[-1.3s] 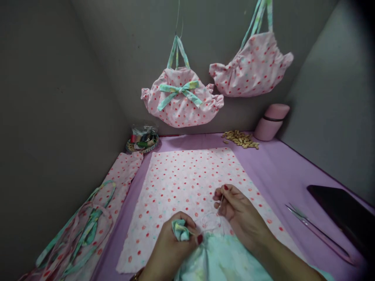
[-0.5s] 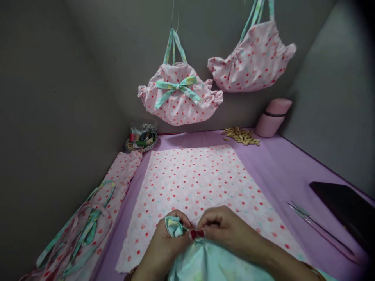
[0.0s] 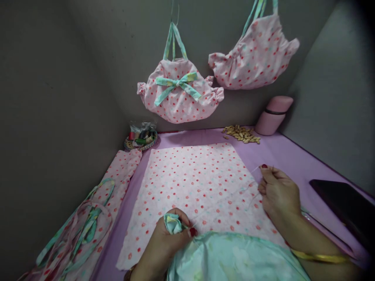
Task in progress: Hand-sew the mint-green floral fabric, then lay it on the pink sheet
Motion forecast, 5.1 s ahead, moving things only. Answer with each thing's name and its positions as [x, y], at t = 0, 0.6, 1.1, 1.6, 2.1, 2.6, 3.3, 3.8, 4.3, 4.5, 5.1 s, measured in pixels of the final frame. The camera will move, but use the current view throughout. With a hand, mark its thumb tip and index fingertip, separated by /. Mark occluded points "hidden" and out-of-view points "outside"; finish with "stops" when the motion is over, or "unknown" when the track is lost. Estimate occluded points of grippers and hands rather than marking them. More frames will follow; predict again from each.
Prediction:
mint-green floral fabric: [229, 258] [232, 260] [208, 255] [201, 251] [193, 252] [191, 250] [190, 252] [193, 253] [196, 256] [186, 246] [189, 252]
sewing needle with thread: [257, 169] [306, 162] [206, 221] [201, 212] [191, 220] [189, 222] [188, 222] [189, 224] [192, 224] [192, 220] [191, 220]
left hand: [196, 228]/[185, 225] [195, 228]/[185, 227] [191, 223]/[181, 221] [185, 218]/[181, 216] [184, 218]/[179, 214] [184, 218]/[178, 215] [184, 219]/[178, 216] [183, 223]/[179, 225] [188, 225]/[184, 225] [174, 202]/[173, 204] [188, 219]/[174, 224]
right hand: [261, 166]/[267, 170] [299, 159]/[308, 164] [209, 229]/[210, 238] [209, 215]/[208, 221] [199, 222]/[201, 235] [197, 225]/[188, 234] [198, 226]/[185, 230] [199, 228]/[190, 240] [197, 224]/[191, 235] stops

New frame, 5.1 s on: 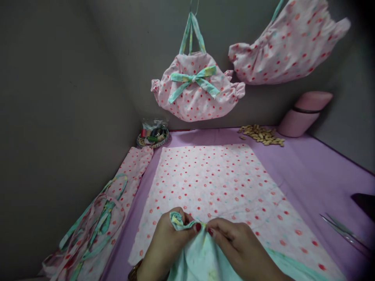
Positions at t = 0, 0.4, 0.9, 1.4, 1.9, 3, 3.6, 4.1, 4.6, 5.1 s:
mint-green floral fabric: [202, 259] [204, 260] [206, 260] [205, 262] [207, 261] [208, 257] [207, 258] [207, 258] [211, 263] [224, 268]
sewing needle with thread: [204, 225] [204, 227] [202, 227] [203, 232] [205, 234] [207, 236] [204, 232] [208, 232] [209, 233] [211, 222]
left hand: [201, 223]/[187, 227] [203, 226]/[185, 229] [201, 222]/[184, 227] [203, 228]/[183, 227] [201, 230]/[181, 227] [203, 234]/[183, 232] [201, 229]/[184, 232] [203, 228]/[186, 229] [210, 230]/[191, 232] [208, 234]/[200, 236]
right hand: [210, 229]/[204, 238] [209, 231]/[198, 235] [210, 233]/[196, 232] [210, 237]/[199, 243] [213, 238]/[202, 242] [215, 238]/[207, 246] [209, 234]/[206, 250] [210, 233]/[215, 248] [211, 235]/[214, 249] [219, 230]/[211, 228]

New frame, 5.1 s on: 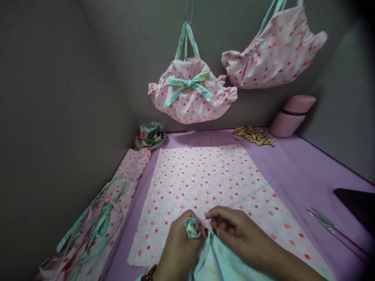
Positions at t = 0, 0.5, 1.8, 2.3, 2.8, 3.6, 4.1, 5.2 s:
mint-green floral fabric: [220, 262] [236, 264] [227, 258] [226, 262] [245, 261] [234, 262] [249, 260] [242, 258]
sewing needle with thread: [207, 219] [235, 194] [222, 223] [218, 232] [252, 197] [217, 228] [278, 199] [228, 200]
left hand: [204, 231]/[196, 234] [205, 232]/[201, 232] [225, 230]/[202, 228] [225, 237]/[203, 230] [217, 230]/[203, 228] [217, 240]/[206, 232] [216, 244]/[206, 234] [215, 233]/[202, 229]
right hand: [214, 227]/[207, 225] [232, 195]/[231, 198] [221, 209]/[227, 222] [212, 224]/[218, 235] [260, 174]/[261, 176] [215, 234]/[215, 238] [276, 170]/[280, 175] [227, 195]/[226, 198]

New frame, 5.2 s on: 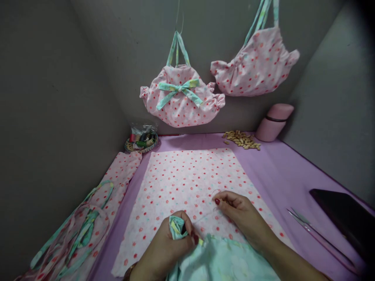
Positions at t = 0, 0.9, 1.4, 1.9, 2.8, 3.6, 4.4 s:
mint-green floral fabric: [226, 261] [199, 252] [192, 252] [191, 251] [191, 250] [196, 254] [202, 255]
sewing needle with thread: [216, 203] [200, 219] [196, 226] [194, 226] [191, 223] [193, 226] [195, 224]
left hand: [202, 237]/[189, 233] [191, 218]/[179, 219] [189, 217]/[178, 217] [186, 217]/[176, 218] [186, 215]/[176, 218] [187, 224]/[182, 227] [190, 236]/[196, 239]
right hand: [215, 198]/[214, 201] [206, 220]/[205, 231] [201, 233]/[201, 246] [202, 229]/[204, 245] [200, 230]/[187, 234] [199, 232]/[191, 239] [199, 227]/[192, 237]

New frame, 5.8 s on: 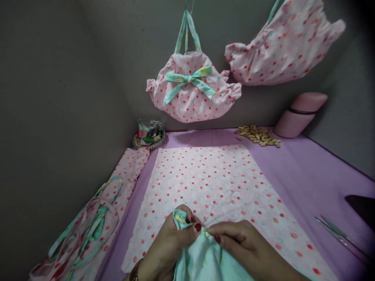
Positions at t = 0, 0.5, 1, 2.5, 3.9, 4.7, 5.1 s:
mint-green floral fabric: [206, 259] [207, 259] [211, 264] [226, 277] [257, 280] [250, 278] [247, 275]
sewing needle with thread: [206, 229] [205, 226] [208, 225] [217, 236] [268, 177] [239, 191] [232, 203]
left hand: [202, 227]/[190, 223] [203, 224]/[190, 222] [210, 229]/[192, 226] [226, 254]/[205, 242] [217, 254]/[205, 243] [217, 258]/[204, 243] [217, 253]/[204, 241]
right hand: [212, 236]/[198, 237] [210, 232]/[206, 244] [209, 229]/[214, 243] [217, 225]/[221, 238] [271, 183]/[277, 182] [244, 198]/[242, 191] [231, 201]/[236, 210]

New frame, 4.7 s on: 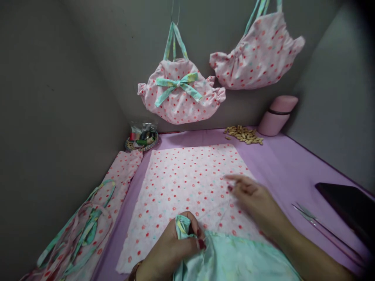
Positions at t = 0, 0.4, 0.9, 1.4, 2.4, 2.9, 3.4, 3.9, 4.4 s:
mint-green floral fabric: [234, 258] [232, 257] [222, 260] [210, 253] [209, 259] outside outside [198, 279] [191, 267]
sewing needle with thread: [227, 186] [221, 197] [214, 220] [213, 220] [207, 203] stops
left hand: [206, 245]/[195, 234] [206, 241]/[195, 232] [206, 236]/[193, 229] [191, 214]/[180, 214] [187, 210]/[180, 211] [186, 214]/[180, 211] [207, 271]/[202, 269] [178, 245]/[170, 242] [174, 221]/[168, 226]
right hand: [230, 191]/[229, 184] [219, 194]/[224, 203] [213, 224]/[208, 217] [212, 226]/[220, 233] [212, 207]/[207, 203] outside unknown

